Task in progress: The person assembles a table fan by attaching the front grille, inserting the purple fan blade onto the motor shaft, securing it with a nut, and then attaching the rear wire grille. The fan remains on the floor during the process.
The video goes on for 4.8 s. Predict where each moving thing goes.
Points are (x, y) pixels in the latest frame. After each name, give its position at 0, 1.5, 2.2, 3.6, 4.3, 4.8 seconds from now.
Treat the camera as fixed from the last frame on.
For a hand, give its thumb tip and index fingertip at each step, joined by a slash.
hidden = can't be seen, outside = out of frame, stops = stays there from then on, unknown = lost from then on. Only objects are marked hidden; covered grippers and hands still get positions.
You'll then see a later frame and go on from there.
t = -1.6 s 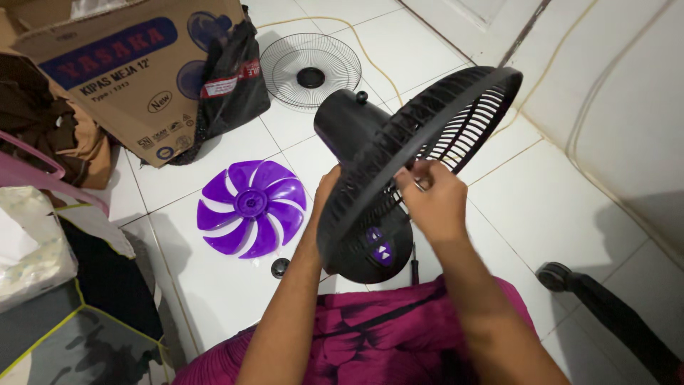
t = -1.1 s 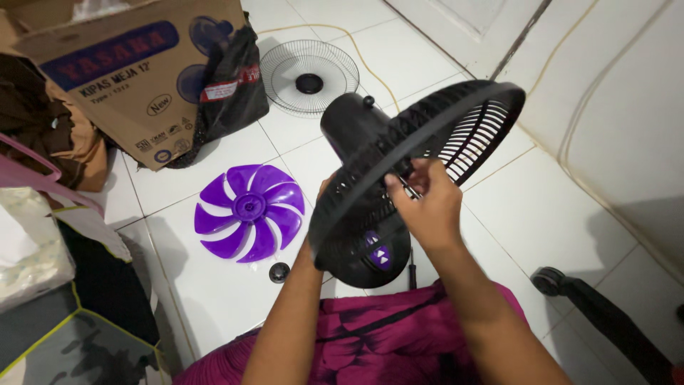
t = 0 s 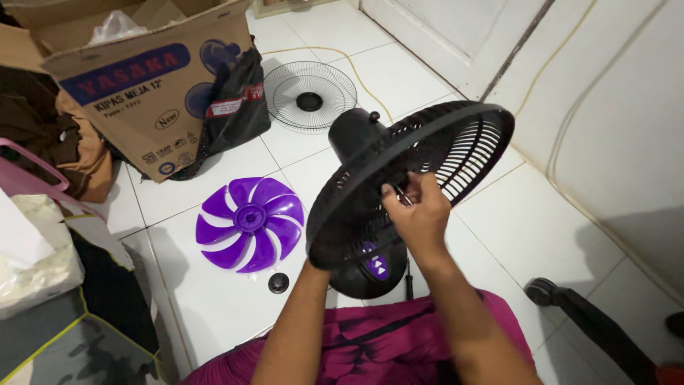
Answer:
black table fan with plastic grille: (393, 184) (389, 183) (387, 179) (380, 176) (379, 174) (379, 170)
black grille locking nut: (399, 188) (401, 186) (393, 183) (391, 176) (390, 171) (391, 167)
left hand: (359, 194)/(366, 170) (330, 235)/(331, 186) (318, 226)/(315, 182) (315, 224)/(313, 179) (317, 220)/(310, 177) (308, 224)/(306, 178)
right hand: (386, 188)/(409, 182) (386, 187)/(404, 180) (377, 196)/(406, 171) (371, 178)/(395, 181) (367, 189)/(402, 163) (368, 189)/(402, 162)

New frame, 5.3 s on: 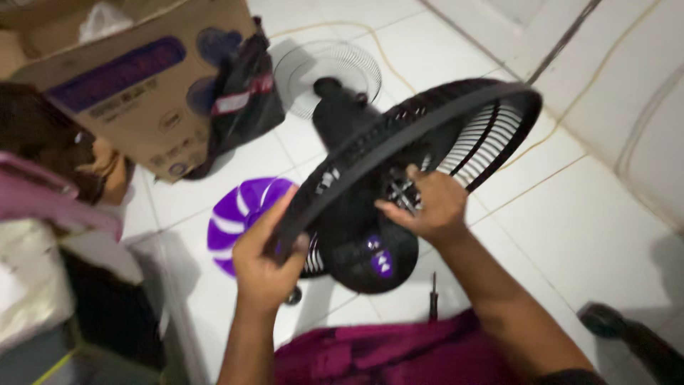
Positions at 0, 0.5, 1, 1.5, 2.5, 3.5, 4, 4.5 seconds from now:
purple fan blade: (249, 219) (249, 219) (249, 219) (249, 219) (242, 219) (231, 214) (194, 348) outside
black grille locking nut: (398, 189) (384, 190) stops
left hand: (299, 238)/(289, 191) (280, 235)/(260, 179) (260, 258)/(272, 237) (222, 259)/(235, 238) (269, 266)/(260, 255) (211, 250)/(210, 242) outside/(145, 381) outside
right hand: (380, 206)/(414, 174) (525, 196)/(506, 184) (412, 235)/(424, 225) (404, 211)/(413, 228) (399, 299)/(405, 298) (395, 297)/(400, 299) (397, 326)/(398, 326) outside

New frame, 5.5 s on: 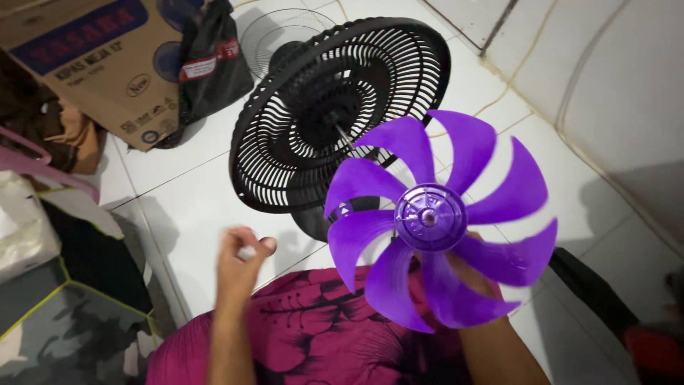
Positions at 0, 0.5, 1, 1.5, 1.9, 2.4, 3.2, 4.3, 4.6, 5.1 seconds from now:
black table fan with plastic grille: (331, 118) (335, 119) (337, 117) (351, 107) stops
purple fan blade: (431, 218) (447, 224) (443, 238) (413, 238) (374, 239) (364, 236) (377, 242) stops
left hand: (279, 244)/(265, 234) (284, 207)/(268, 178) (283, 214)/(266, 183) (402, 319)/(404, 287) (388, 312)/(385, 279) (380, 308)/(370, 267) (379, 300)/(378, 264) (385, 298)/(382, 269) (390, 299)/(370, 263) (393, 302)/(374, 265)
right hand: (473, 225)/(444, 211) (484, 228)/(452, 210) (480, 226)/(443, 207) (453, 230)/(412, 212) (412, 238)/(368, 224) (411, 240)/(363, 224) (429, 246)/(377, 225) (432, 245)/(380, 232) (420, 245)/(384, 233) (415, 249)/(389, 233)

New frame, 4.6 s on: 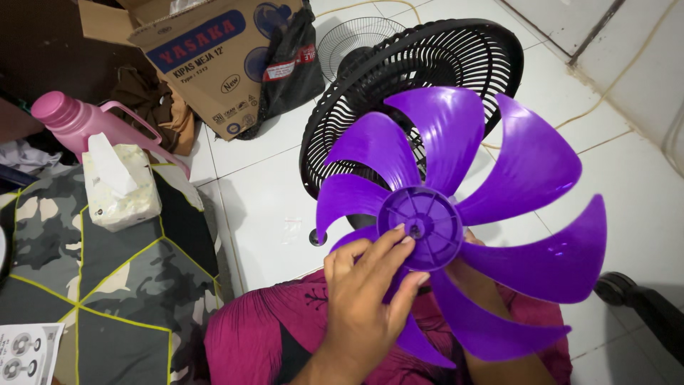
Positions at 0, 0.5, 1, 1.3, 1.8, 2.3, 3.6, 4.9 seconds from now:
purple fan blade: (420, 228) (422, 228) (427, 210) (380, 207) (385, 202) (385, 201) (408, 199) (460, 221)
left hand: (425, 278)/(408, 240) (426, 280)/(411, 242) (401, 264)/(390, 218) (361, 225)/(361, 204) (363, 216)/(364, 200) (365, 217)/(367, 201) (388, 225)/(387, 197) (432, 286)/(453, 260)
right hand: (465, 243)/(429, 228) (460, 246)/(434, 228) (442, 208)/(432, 187) (413, 223)/(416, 187) (419, 225)/(422, 197) (417, 223)/(419, 199) (420, 222)/(435, 184) (514, 201)/(469, 190)

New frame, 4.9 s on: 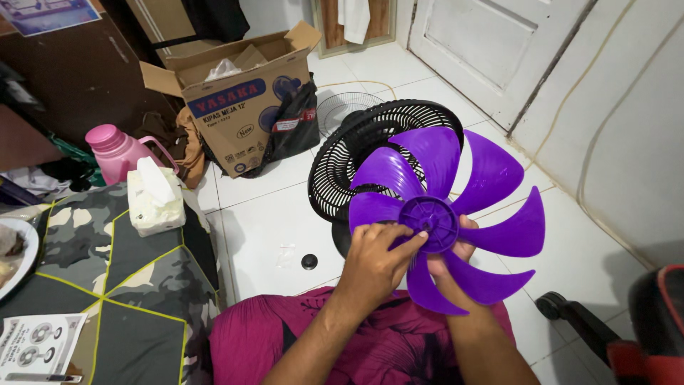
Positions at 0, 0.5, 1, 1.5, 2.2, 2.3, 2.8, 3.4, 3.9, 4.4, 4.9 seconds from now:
black table fan with plastic grille: (369, 155) (369, 155) (378, 168) (380, 180) (379, 178) (378, 178) (378, 178) (378, 177) (378, 175) (384, 169) (385, 167)
purple fan blade: (430, 224) (427, 224) (444, 223) (445, 213) (431, 204) (430, 200) (427, 196) (421, 193) (418, 180) (437, 175) (436, 173)
left hand: (413, 255)/(426, 234) (410, 252)/(420, 231) (333, 208)/(318, 185) (349, 241)/(334, 216) (355, 247)/(344, 218) (355, 247)/(344, 217) (356, 248)/(344, 217) (360, 250)/(348, 217) (366, 251)/(351, 216) (374, 251)/(356, 216) (379, 246)/(359, 216)
right hand: (466, 217)/(436, 209) (464, 218)/(427, 205) (478, 223)/(450, 206) (469, 213)/(452, 205) (445, 202)/(434, 200) (441, 201)/(432, 198) (427, 196)/(424, 193) (425, 192)/(430, 182) (422, 189)/(420, 180) (435, 189)/(433, 184) (429, 164)/(427, 159)

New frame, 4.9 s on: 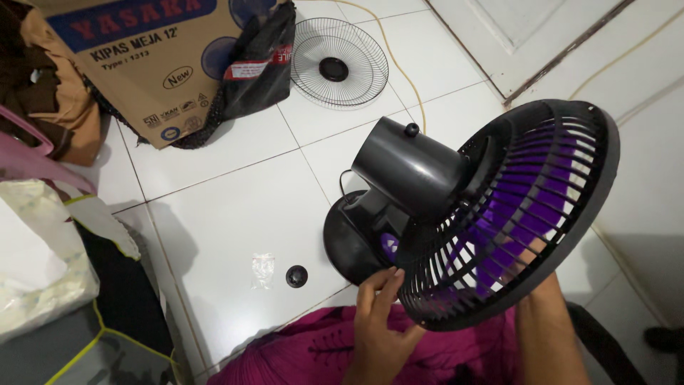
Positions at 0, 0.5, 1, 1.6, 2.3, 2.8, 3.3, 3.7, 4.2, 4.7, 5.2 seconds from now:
black table fan with plastic grille: (465, 209) (469, 213) (472, 211) (480, 213) (466, 210) (434, 213) (429, 196) (420, 205) (421, 184) (415, 176) (426, 179)
purple fan blade: (515, 209) (518, 215) (517, 214) (522, 220) (512, 216) (470, 220) (471, 219) (450, 248) (440, 213) (429, 198) (437, 190)
left hand: (428, 316)/(401, 271) (431, 316)/(402, 272) (421, 308)/(399, 266) (425, 318)/(411, 271) (433, 328)/(394, 263) (440, 340)/(423, 238) (472, 362)/(433, 236) (423, 335)/(388, 250) (341, 266)/(352, 187) (319, 258)/(330, 180) (302, 301)/(292, 277)
right hand: (504, 190)/(496, 178) (509, 190)/(499, 177) (511, 194)/(500, 180) (518, 192)/(504, 177) (524, 218)/(509, 200) (458, 251)/(463, 241) (494, 249)/(491, 240) (470, 268)/(520, 228) (454, 271)/(484, 250) (449, 253)/(471, 234) (431, 310)/(434, 299)

